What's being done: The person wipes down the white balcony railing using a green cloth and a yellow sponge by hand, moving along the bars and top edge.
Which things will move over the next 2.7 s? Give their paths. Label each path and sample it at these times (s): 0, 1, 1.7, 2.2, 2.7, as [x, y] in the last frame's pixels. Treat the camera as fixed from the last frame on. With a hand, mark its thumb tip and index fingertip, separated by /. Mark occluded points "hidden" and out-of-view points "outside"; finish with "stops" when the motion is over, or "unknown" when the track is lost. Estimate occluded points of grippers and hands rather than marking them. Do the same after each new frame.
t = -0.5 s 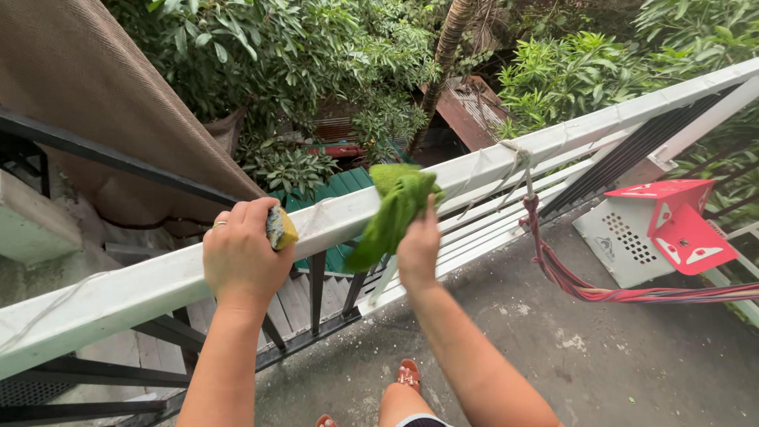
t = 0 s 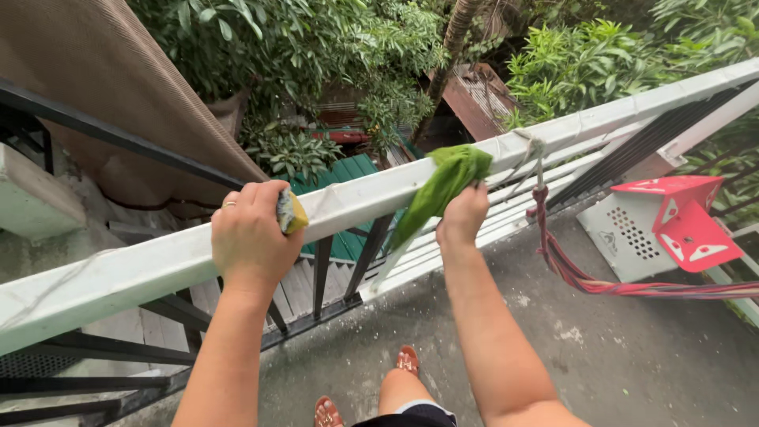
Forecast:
green cloth: [446, 181] [398, 204] [339, 221] [342, 202] [395, 178]
yellow sponge with scouring pad: [292, 212] [295, 218] [297, 227] stops
right hand: [467, 180]/[457, 169] [409, 215]/[416, 187] [358, 214]/[353, 202] [342, 220]/[342, 210] [370, 199]/[370, 179]

